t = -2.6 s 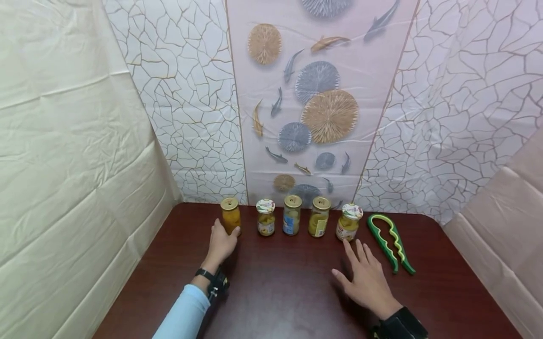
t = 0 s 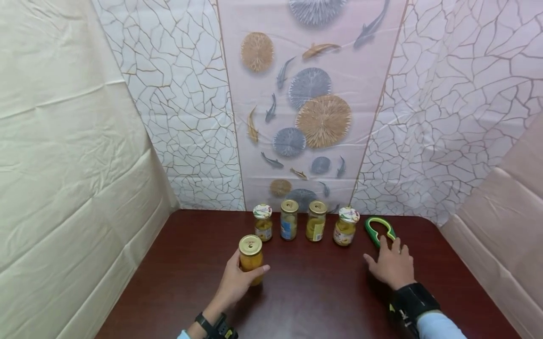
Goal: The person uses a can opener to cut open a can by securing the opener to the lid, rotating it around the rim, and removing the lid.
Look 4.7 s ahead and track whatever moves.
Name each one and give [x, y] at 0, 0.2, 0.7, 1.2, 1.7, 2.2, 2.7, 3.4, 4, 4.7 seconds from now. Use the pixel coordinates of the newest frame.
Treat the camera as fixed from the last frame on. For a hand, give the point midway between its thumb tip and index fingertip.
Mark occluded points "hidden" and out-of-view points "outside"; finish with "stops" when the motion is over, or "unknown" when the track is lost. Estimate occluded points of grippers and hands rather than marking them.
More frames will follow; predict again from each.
tall glass jar of orange fruit: [252, 263] [254, 263] [255, 263] [256, 262] [264, 268] [266, 270] [278, 270] [281, 273] [281, 275] [286, 281]
gold metal jar lid: [250, 245] [253, 246] [252, 246] [254, 245] [263, 251] [265, 253] [280, 254] [288, 254] [290, 257] [294, 262]
green and yellow jar opener: [385, 237] [385, 237] [384, 237] [388, 240] [380, 215] [334, 222] [294, 242] [284, 254] [284, 256] [284, 261]
left hand: [267, 252] [270, 253] [271, 254] [272, 252] [280, 256] [281, 258] [294, 259] [299, 264] [301, 265] [303, 273]
right hand: [379, 245] [386, 247] [390, 249] [399, 248] [393, 225] [347, 228] [310, 246] [302, 255] [302, 258] [317, 265]

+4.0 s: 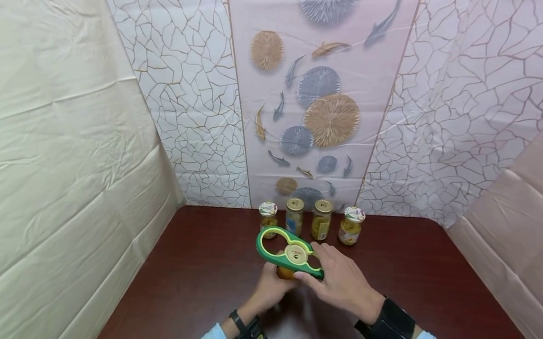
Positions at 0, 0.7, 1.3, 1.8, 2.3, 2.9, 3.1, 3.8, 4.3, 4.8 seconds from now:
tall glass jar of orange fruit: [287, 272] [292, 278] [294, 282] [267, 268] [257, 264] [237, 245] [233, 238] [234, 222] stops
gold metal jar lid: [296, 254] [301, 260] [302, 262] [328, 248] [329, 249] [325, 262] [324, 262] [322, 260] [322, 257] [326, 256]
green and yellow jar opener: [292, 252] [294, 258] [295, 261] [322, 246] [324, 247] [319, 259] [319, 259] [316, 257] [316, 255] [320, 254]
left hand: [307, 263] [308, 271] [308, 273] [283, 269] [274, 263] [251, 238] [246, 230] [244, 215] [244, 217] [243, 237]
right hand: [308, 256] [323, 263] [324, 263] [347, 251] [350, 251] [346, 264] [346, 264] [342, 264] [343, 260] [346, 260]

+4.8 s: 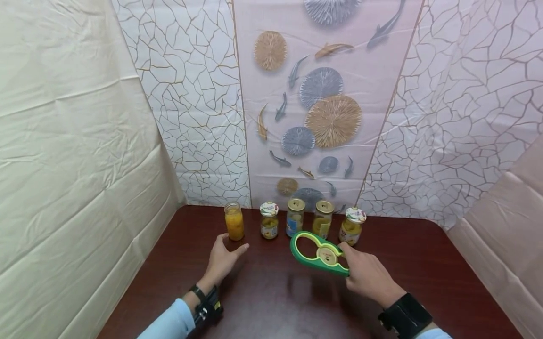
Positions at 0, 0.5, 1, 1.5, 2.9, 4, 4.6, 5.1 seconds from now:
gold metal jar lid: [327, 256] [326, 260] [306, 267] [305, 273] [248, 251] [234, 248] stops
green and yellow jar opener: [322, 254] [320, 257] [300, 265] [296, 269] [342, 242] [340, 249] stops
left hand: [244, 237] [262, 247] [308, 259] [319, 264] [265, 249] [246, 251] stops
right hand: [347, 260] [345, 264] [325, 267] [318, 270] [366, 253] [363, 257] stops

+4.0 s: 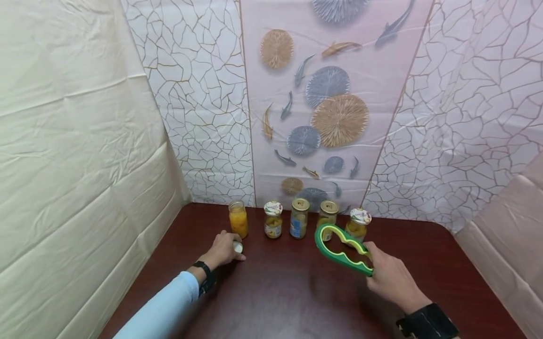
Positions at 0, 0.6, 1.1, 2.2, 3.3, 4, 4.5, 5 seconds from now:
green and yellow jar opener: [344, 250] [344, 250] [344, 251] [343, 248] [337, 251] [341, 249] [333, 245] [324, 247]
short labeled glass jar of yellow fruit: [273, 224] [273, 224] [273, 224] [273, 224] [273, 224] [273, 224] [283, 252] [300, 262]
white patterned jar lid: [273, 208] [273, 208] [273, 208] [273, 208] [273, 209] [272, 211] [286, 236] [306, 248]
left hand: [250, 250] [250, 247] [250, 247] [246, 247] [273, 222] [281, 220] [293, 244] [313, 258]
right hand: [368, 259] [366, 259] [367, 262] [365, 253] [360, 256] [355, 252] [350, 248] [343, 249]

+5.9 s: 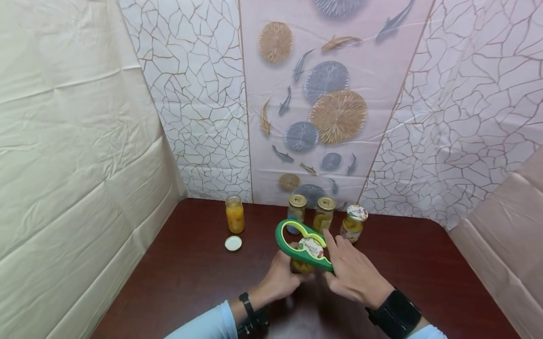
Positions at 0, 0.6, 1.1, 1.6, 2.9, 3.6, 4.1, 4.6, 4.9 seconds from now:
green and yellow jar opener: [305, 246] [303, 249] [304, 253] [303, 256] [303, 259] [330, 244] [334, 245] [333, 250] [333, 251]
short labeled glass jar of yellow fruit: [301, 266] [297, 269] [297, 272] [298, 275] [299, 280] [280, 265] [270, 256] [268, 233] [269, 223]
white patterned jar lid: [311, 249] [309, 251] [311, 255] [309, 259] [310, 261] [335, 246] [340, 247] [338, 252] [338, 253]
left hand: [317, 258] [315, 262] [315, 264] [314, 267] [315, 273] [292, 265] [283, 255] [278, 231] [279, 220]
right hand: [331, 247] [318, 250] [317, 253] [318, 260] [324, 261] [341, 249] [346, 252] [344, 256] [345, 257]

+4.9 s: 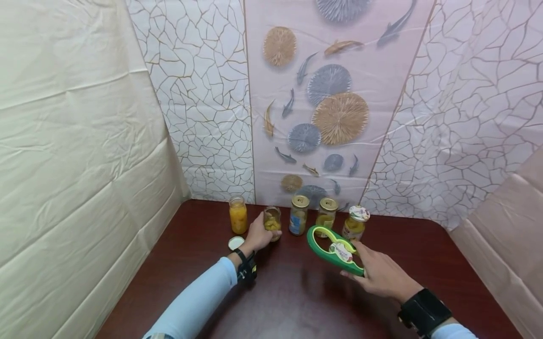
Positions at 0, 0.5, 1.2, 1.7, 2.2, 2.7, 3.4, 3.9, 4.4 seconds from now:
green and yellow jar opener: [336, 250] [334, 251] [332, 250] [336, 246] [309, 257] [299, 267] [335, 230] [343, 234] [346, 244]
white patterned jar lid: [341, 252] [339, 254] [337, 252] [341, 248] [316, 259] [310, 271] [284, 268] [276, 259] [274, 263]
left hand: [282, 221] [276, 212] [272, 234] [285, 252] [311, 251] [321, 257] [298, 254] [291, 256] [287, 266]
right hand: [348, 257] [345, 258] [344, 256] [346, 251] [322, 262] [315, 267] [347, 234] [353, 237] [358, 246]

